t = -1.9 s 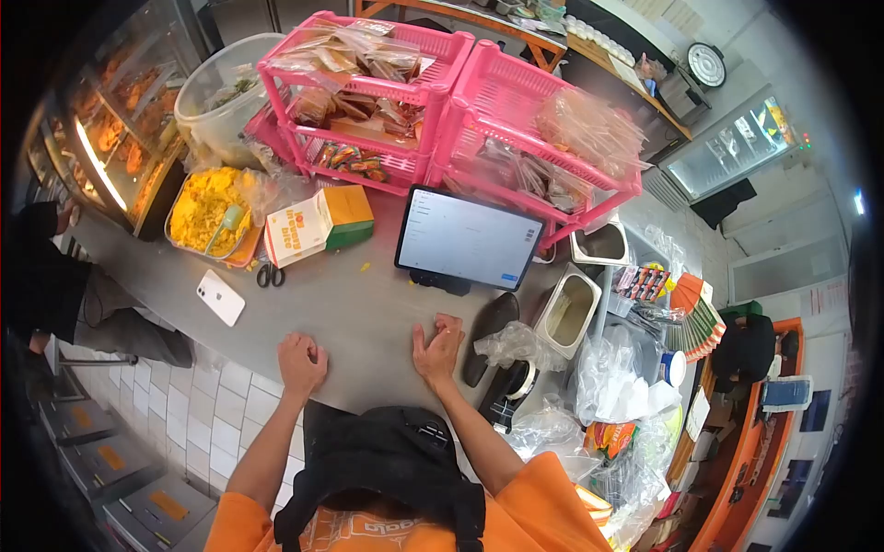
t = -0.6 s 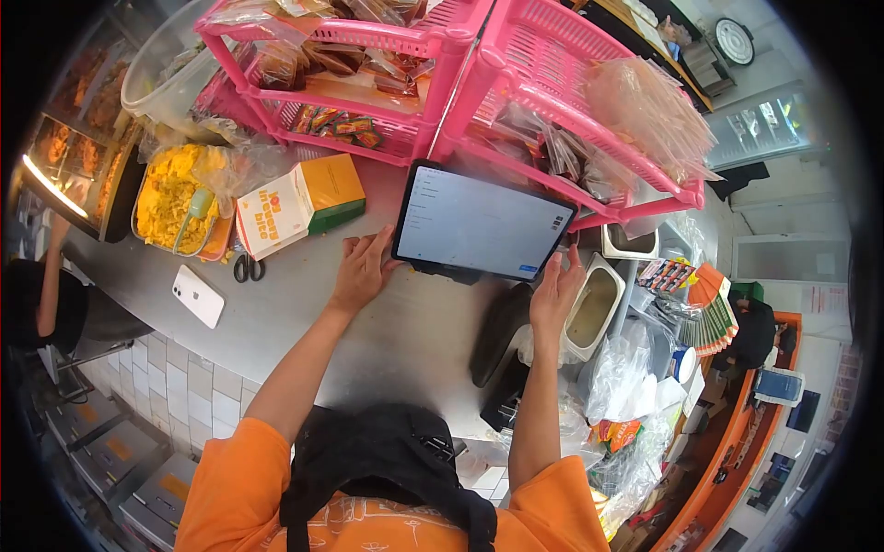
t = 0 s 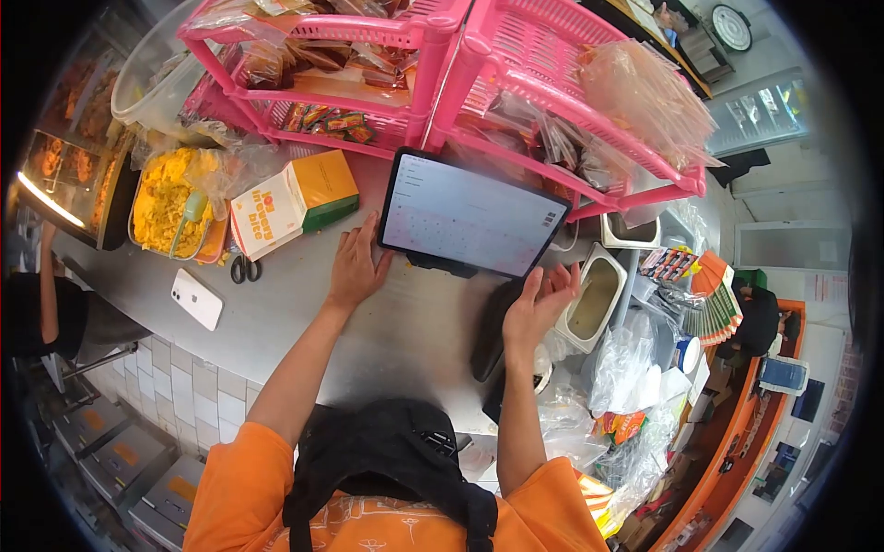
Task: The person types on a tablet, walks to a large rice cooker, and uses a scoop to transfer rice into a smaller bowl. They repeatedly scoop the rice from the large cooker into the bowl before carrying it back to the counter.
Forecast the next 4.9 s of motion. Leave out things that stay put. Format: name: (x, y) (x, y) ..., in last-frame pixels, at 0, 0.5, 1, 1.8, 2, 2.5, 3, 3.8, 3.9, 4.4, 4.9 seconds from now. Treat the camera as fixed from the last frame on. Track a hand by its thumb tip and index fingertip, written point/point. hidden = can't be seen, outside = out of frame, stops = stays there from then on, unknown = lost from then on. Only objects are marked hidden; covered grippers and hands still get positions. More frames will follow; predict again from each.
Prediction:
left hand: (387, 250)/(373, 211) (381, 245)/(372, 213) (422, 270)/(422, 243) (438, 270)/(438, 240) (432, 272)/(432, 243) (426, 266)/(415, 231) (425, 265)/(412, 229) (410, 249)/(388, 209) (412, 233)/(393, 190) (415, 222)/(400, 179) (400, 253)/(376, 212)
right hand: (539, 270)/(575, 265) (439, 294)/(467, 283) (458, 270)/(479, 255) (453, 267)/(472, 249) (454, 265)/(475, 246) (453, 271)/(478, 253) (454, 263)/(477, 244) (444, 280)/(468, 265) (444, 281)/(466, 265) (446, 282)/(466, 268) (444, 284)/(463, 271)

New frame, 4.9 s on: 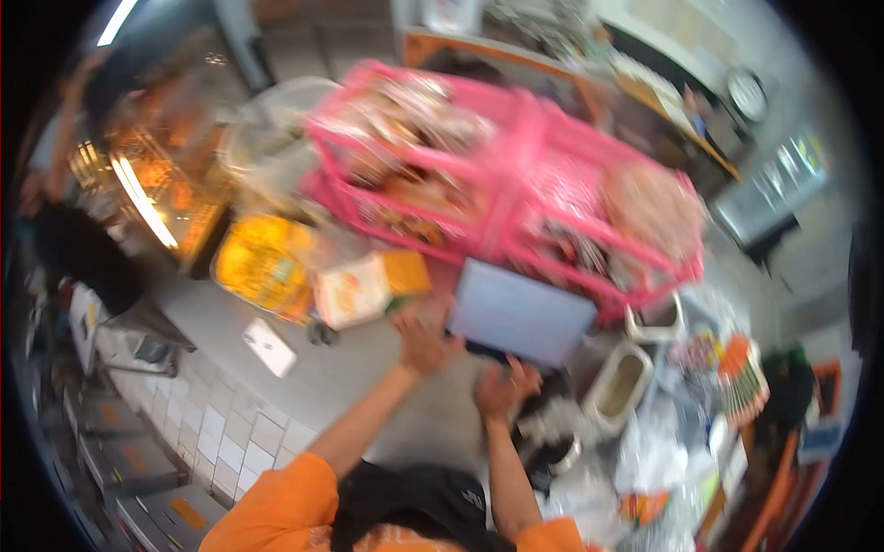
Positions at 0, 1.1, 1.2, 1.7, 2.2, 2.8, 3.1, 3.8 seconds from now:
left hand: (461, 337)/(446, 302) (361, 536)/(351, 536) (361, 538)/(351, 538) (295, 488)/(289, 488) (314, 482)/(308, 477) (325, 483)/(326, 476) (322, 487)/(323, 483) (315, 495)/(317, 492)
right hand: (493, 367)/(510, 357) (449, 409)/(463, 401) (441, 420)/(455, 412) (429, 498)/(438, 493) outside (451, 534)/(457, 530) (460, 428)/(477, 413) (495, 356)/(525, 335)

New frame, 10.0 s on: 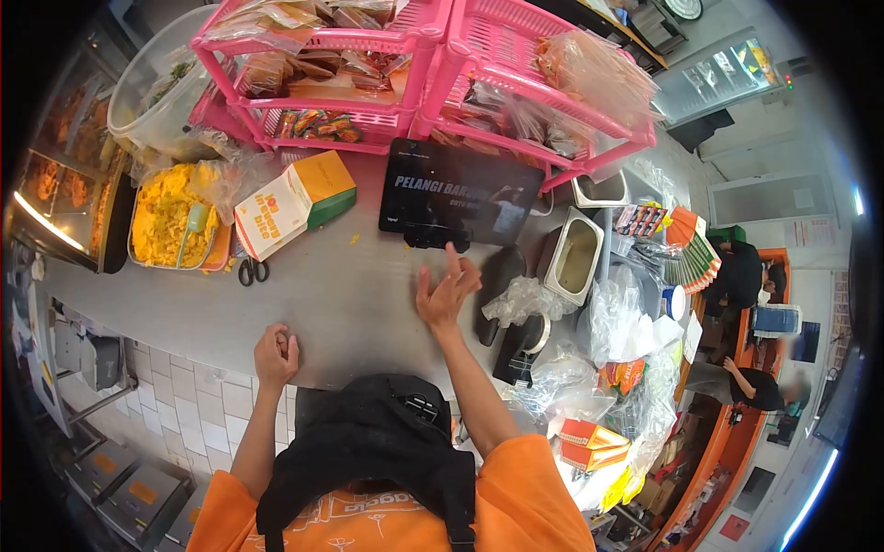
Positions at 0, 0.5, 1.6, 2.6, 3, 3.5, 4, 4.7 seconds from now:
right hand: (426, 268)/(454, 245) (427, 269)/(454, 249) (430, 267)/(457, 242) (425, 286)/(446, 273) stops

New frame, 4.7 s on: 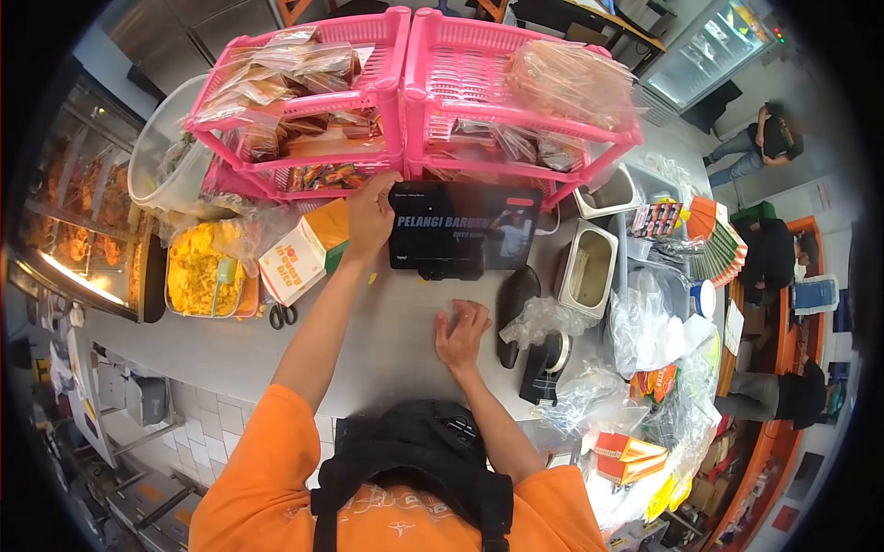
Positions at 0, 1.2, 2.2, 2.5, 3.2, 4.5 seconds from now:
left hand: (383, 191)/(398, 175) (356, 284)/(354, 276) (337, 362)/(334, 355) stops
right hand: (442, 314)/(457, 302) (452, 292)/(465, 265) (454, 285)/(465, 256) (456, 294)/(468, 265) (459, 295)/(476, 267) (462, 293)/(487, 267)

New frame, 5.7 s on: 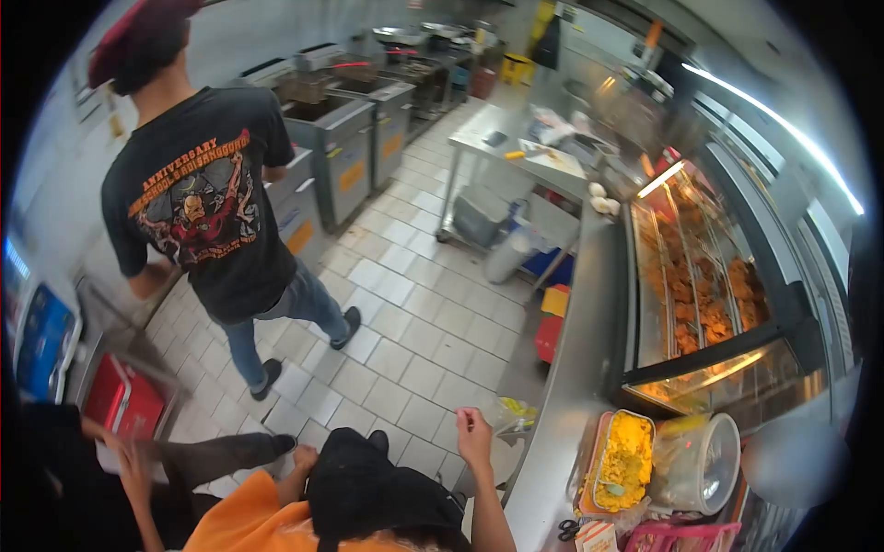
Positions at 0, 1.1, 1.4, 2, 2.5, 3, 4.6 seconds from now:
left hand: (314, 449)/(313, 450) (388, 248)/(385, 248) (387, 169)/(387, 169) (396, 130)/(396, 131) (409, 148)/(405, 152) unknown
right hand: (463, 415)/(460, 415) (476, 178)/(474, 180) (457, 157)/(457, 159) (479, 112)/(489, 114) (475, 88)/(475, 89) unknown

